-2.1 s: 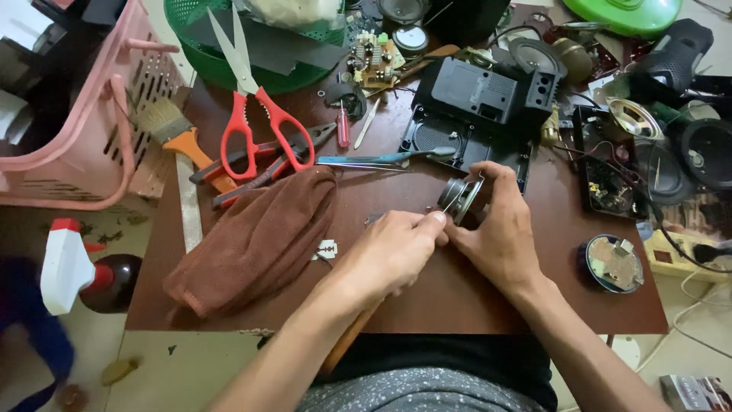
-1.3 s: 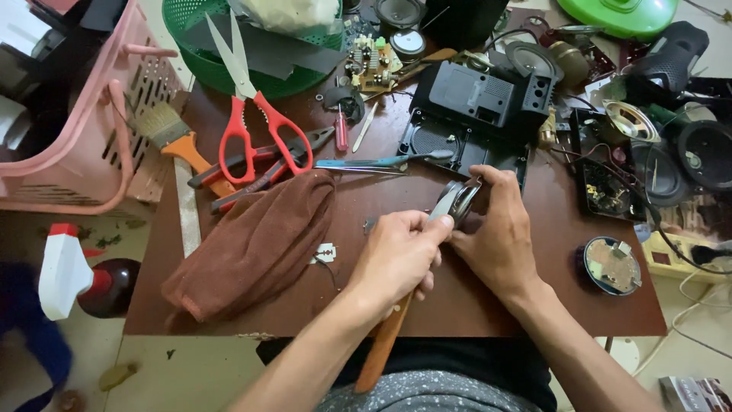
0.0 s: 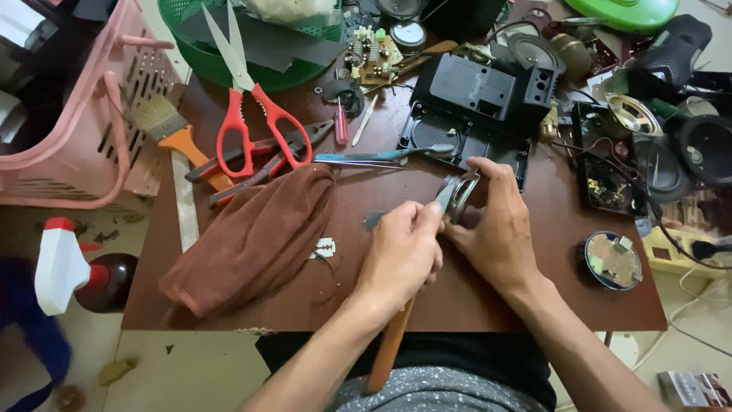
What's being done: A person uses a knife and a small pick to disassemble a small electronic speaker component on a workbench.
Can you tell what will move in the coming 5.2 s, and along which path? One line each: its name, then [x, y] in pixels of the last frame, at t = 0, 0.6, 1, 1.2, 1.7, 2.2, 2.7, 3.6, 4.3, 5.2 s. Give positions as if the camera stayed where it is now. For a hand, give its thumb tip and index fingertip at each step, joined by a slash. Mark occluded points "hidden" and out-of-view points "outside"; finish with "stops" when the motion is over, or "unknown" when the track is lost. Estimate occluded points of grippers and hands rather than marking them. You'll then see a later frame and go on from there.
wooden-handled knife: [408, 298] [396, 287] [391, 282] [391, 280] [427, 303] [401, 292] [399, 286] [416, 300] [401, 291] [407, 306]
left hand: [434, 206]/[443, 230] [438, 205]/[450, 219] [436, 206]/[446, 220] [439, 203]/[448, 224] [449, 205]/[454, 230] [452, 199]/[460, 220] [442, 203]/[456, 221] [448, 201]/[452, 226] [440, 203]/[452, 222] [439, 211]/[445, 233]

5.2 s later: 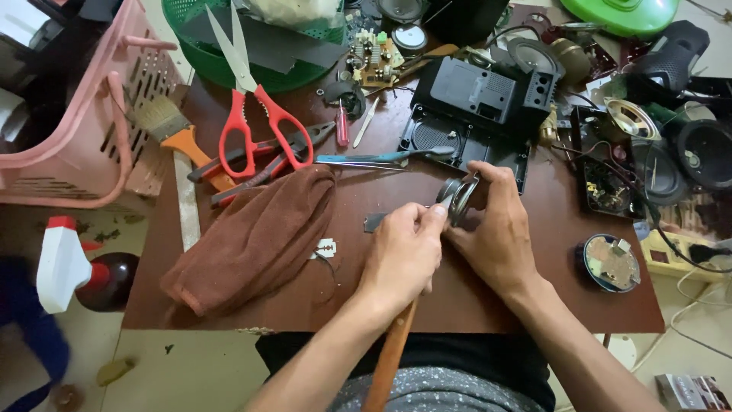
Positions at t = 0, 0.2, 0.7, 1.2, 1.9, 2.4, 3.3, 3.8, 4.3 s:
wooden-handled knife: [407, 307] [402, 286] [427, 289] [409, 299] [430, 287] [458, 298] [404, 262] [430, 294] [433, 295]
left hand: [440, 212]/[445, 234] [438, 206]/[448, 228] [449, 198]/[458, 220] [442, 207]/[449, 231] [455, 196]/[462, 226] [458, 196]/[463, 219] [451, 193]/[455, 207] [454, 199]/[460, 220] [455, 195]/[456, 218]
right hand: [444, 222]/[472, 161] [443, 222]/[473, 162] [451, 218]/[477, 165] [442, 220]/[478, 163] [452, 222]/[481, 158] [450, 205]/[477, 144] [453, 215]/[477, 143] stops

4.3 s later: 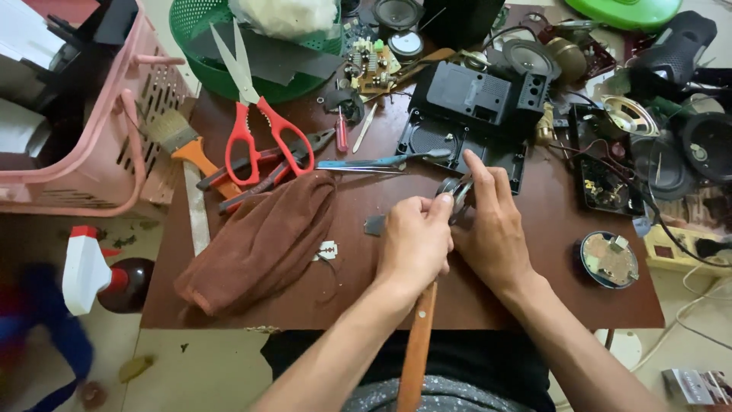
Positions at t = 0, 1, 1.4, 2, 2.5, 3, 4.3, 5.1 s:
wooden-handled knife: [429, 293] [404, 271] [431, 296] [416, 279] [439, 284] [436, 293] [413, 282] [395, 283]
left hand: [448, 197]/[451, 219] [441, 197]/[455, 212] [445, 197]/[448, 218] [443, 199]/[453, 220] [442, 197]/[458, 213] [442, 197]/[457, 215] [435, 197]/[445, 209] [416, 184]/[426, 202]

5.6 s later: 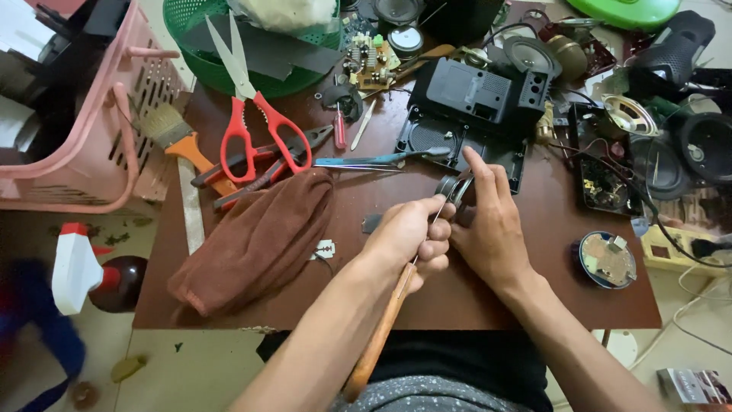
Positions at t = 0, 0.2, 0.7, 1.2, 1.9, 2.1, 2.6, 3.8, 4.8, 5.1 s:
wooden-handled knife: [406, 274] [411, 278] [412, 283] [403, 294] [392, 337] [389, 351] [395, 357] [392, 328] [371, 270] [371, 270]
metal tweezers: [360, 167] [360, 167] [360, 167] [360, 167] [360, 167] [360, 167] [360, 167] [360, 167] [360, 167] [383, 176]
left hand: [440, 197]/[452, 209] [441, 196]/[454, 210] [440, 196]/[450, 209] [440, 197]/[446, 226] [444, 202]/[437, 210] [442, 207]/[432, 214] [441, 202]/[440, 208] [441, 199]/[444, 213] [364, 177]/[356, 165] [362, 181]/[356, 167]
right hand: [449, 218]/[469, 147] [449, 216]/[469, 148] [446, 219]/[469, 147] [443, 214]/[468, 146] [449, 210]/[467, 147] [462, 210]/[466, 148] [453, 205]/[469, 147] [448, 213]/[468, 146] [437, 208]/[468, 151] [438, 208]/[469, 151]

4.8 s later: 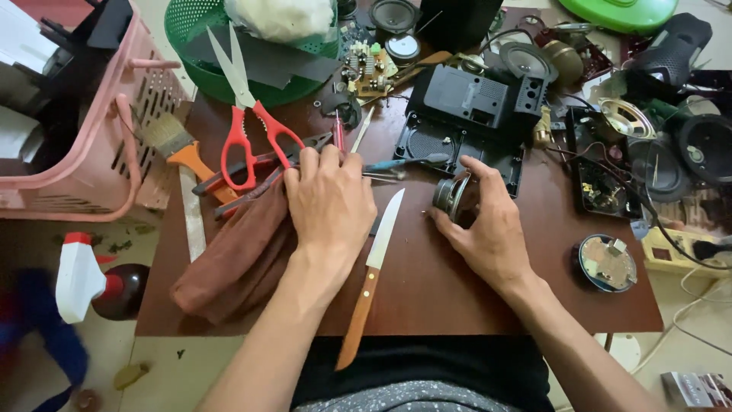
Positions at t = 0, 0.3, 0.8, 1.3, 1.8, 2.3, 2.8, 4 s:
metal tweezers: [381, 176] [382, 182] [384, 191] [388, 203] [423, 225] [432, 218] [436, 230] [433, 229]
left hand: [363, 183]/[355, 171] [361, 187]/[355, 173] [360, 165]/[369, 154] [416, 199]/[406, 174] [442, 214]/[445, 205] [447, 205]/[445, 198] [443, 206]/[447, 209] [440, 202]/[441, 210]

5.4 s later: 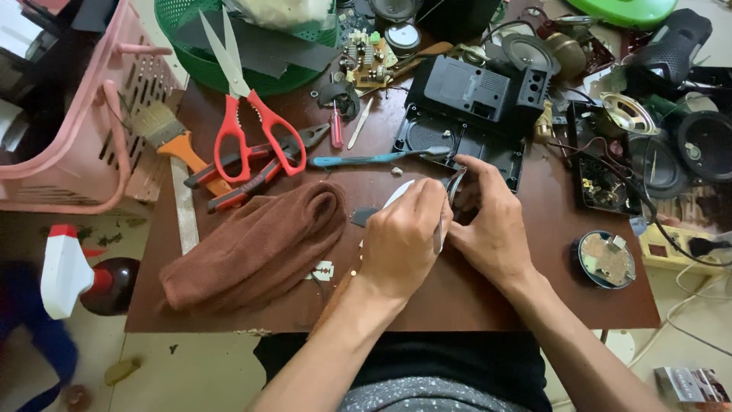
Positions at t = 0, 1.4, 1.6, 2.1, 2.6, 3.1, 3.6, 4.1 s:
metal tweezers: [439, 228] [427, 217] [424, 223] [418, 217] [414, 210] [411, 205] [416, 207] [419, 216]
left hand: [440, 195]/[438, 214] [442, 197]/[439, 196] [445, 199]/[442, 198] [436, 196]/[438, 200] [433, 192]/[431, 196] [429, 192]/[426, 194] [435, 199]/[431, 192] [436, 195]/[433, 201]
right hand: [437, 213]/[458, 155] [440, 210]/[457, 160] [437, 214]/[461, 162] [440, 218]/[455, 164] [436, 214]/[452, 167] [440, 197]/[441, 173] [436, 212]/[445, 168] [438, 213]/[445, 170]

